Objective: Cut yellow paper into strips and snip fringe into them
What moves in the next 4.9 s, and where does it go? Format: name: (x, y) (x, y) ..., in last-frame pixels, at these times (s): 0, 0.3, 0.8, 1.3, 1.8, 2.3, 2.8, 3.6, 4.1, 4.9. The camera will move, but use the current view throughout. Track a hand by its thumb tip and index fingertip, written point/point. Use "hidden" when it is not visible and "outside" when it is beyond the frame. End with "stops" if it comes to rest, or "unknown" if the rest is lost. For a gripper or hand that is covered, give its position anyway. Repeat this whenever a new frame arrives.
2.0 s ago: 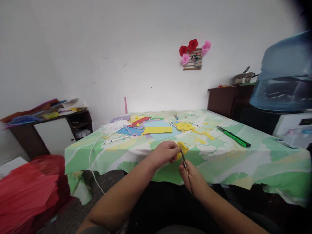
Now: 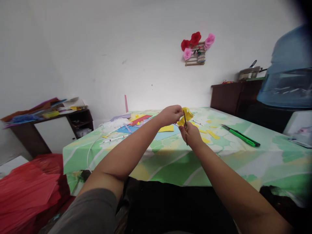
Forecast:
gold-handled scissors: (186, 125) (184, 124) (182, 128) (180, 127) (179, 124) (176, 124) (176, 123) (179, 123) (180, 125) (183, 132)
small yellow paper piece: (185, 116) (184, 116) (178, 119) (174, 117) (175, 118) (174, 117) (174, 115) (177, 116) (178, 118) hidden
left hand: (183, 114)/(180, 117) (184, 114)/(180, 116) (179, 116)/(177, 119) (175, 116)/(174, 119) (174, 119)/(173, 122) (172, 119)/(172, 122) (172, 118)/(172, 120) (175, 119)/(176, 120) (176, 122)/(177, 123) (179, 126)/(179, 128)
right hand: (179, 125)/(182, 128) (179, 124)/(180, 127) (174, 130)/(178, 130) (173, 129)/(174, 127) (170, 126)/(170, 123) (169, 128)/(168, 125) (169, 125)/(169, 122) (171, 127)/(170, 124) (173, 130)/(174, 129) (176, 135)/(178, 135)

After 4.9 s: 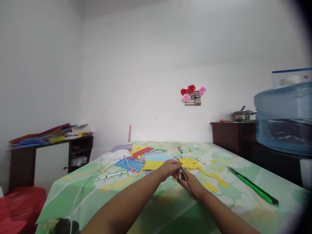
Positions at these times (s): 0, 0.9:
left hand: (180, 168)/(180, 170) (175, 172)/(174, 161)

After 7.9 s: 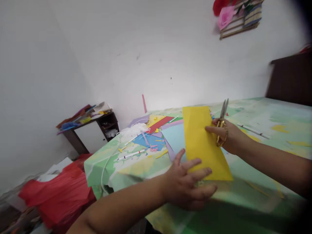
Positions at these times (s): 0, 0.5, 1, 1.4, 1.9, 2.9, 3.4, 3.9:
gold-handled scissors: (222, 120) (253, 152) outside hidden hidden (274, 233) outside outside
rectangular yellow paper sheet: (204, 143) (231, 156) (221, 175) (216, 218) outside (179, 195) (175, 209) (239, 200)
left hand: (205, 197)/(211, 185) (223, 156)/(217, 158) (193, 162)/(196, 156) (169, 188)/(175, 174) outside/(190, 213) outside/(194, 226) outside/(230, 220) (210, 224)/(206, 200)

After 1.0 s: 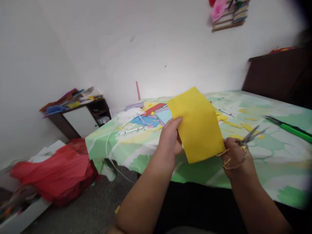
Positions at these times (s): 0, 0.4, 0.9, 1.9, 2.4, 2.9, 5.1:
gold-handled scissors: (242, 143) (279, 146) (299, 152) (217, 143) (206, 148) (220, 152) (225, 198)
rectangular yellow paper sheet: (197, 125) (192, 131) (197, 163) (172, 135) (170, 141) (205, 134) (205, 160)
left hand: (182, 116)/(184, 115) (169, 121)/(172, 118) (181, 148)/(178, 143) (176, 152)/(179, 151) (204, 167)/(199, 143) (189, 147)/(187, 142) (220, 173)/(215, 174)
right hand: (222, 136)/(228, 139) (234, 146)/(252, 143) (260, 153)/(263, 153) (200, 139)/(212, 139) (184, 164)/(198, 144) (217, 136)/(217, 136) (211, 194)/(211, 195)

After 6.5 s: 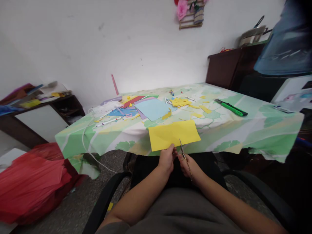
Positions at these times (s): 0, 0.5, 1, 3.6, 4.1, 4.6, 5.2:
rectangular yellow paper sheet: (174, 135) (175, 135) (175, 136) (174, 137) (175, 136) (170, 135) (168, 133)
left hand: (175, 143)/(174, 147) (178, 144)/(176, 146) (176, 144)/(176, 148) (179, 148)/(181, 152) (193, 175)/(186, 159) (191, 170)/(184, 157) (187, 166)/(183, 159)

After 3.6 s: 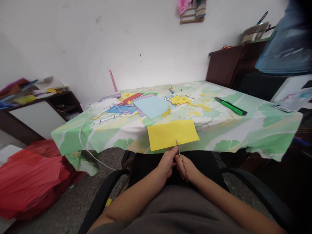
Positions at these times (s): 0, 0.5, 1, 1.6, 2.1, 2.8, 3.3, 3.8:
gold-handled scissors: hidden (180, 153) (178, 155) (175, 154) (175, 154) (174, 152) (195, 149) (201, 147)
rectangular yellow paper sheet: (173, 135) (174, 134) (169, 133) (167, 131) (166, 130) (163, 144) (171, 151) (168, 152)
left hand: (178, 146)/(179, 150) (191, 173)/(185, 157) (189, 168)/(183, 155) (186, 164)/(181, 157) (185, 164)/(180, 156) (184, 162)/(178, 155) (161, 150)/(153, 146) (153, 151)/(153, 151)

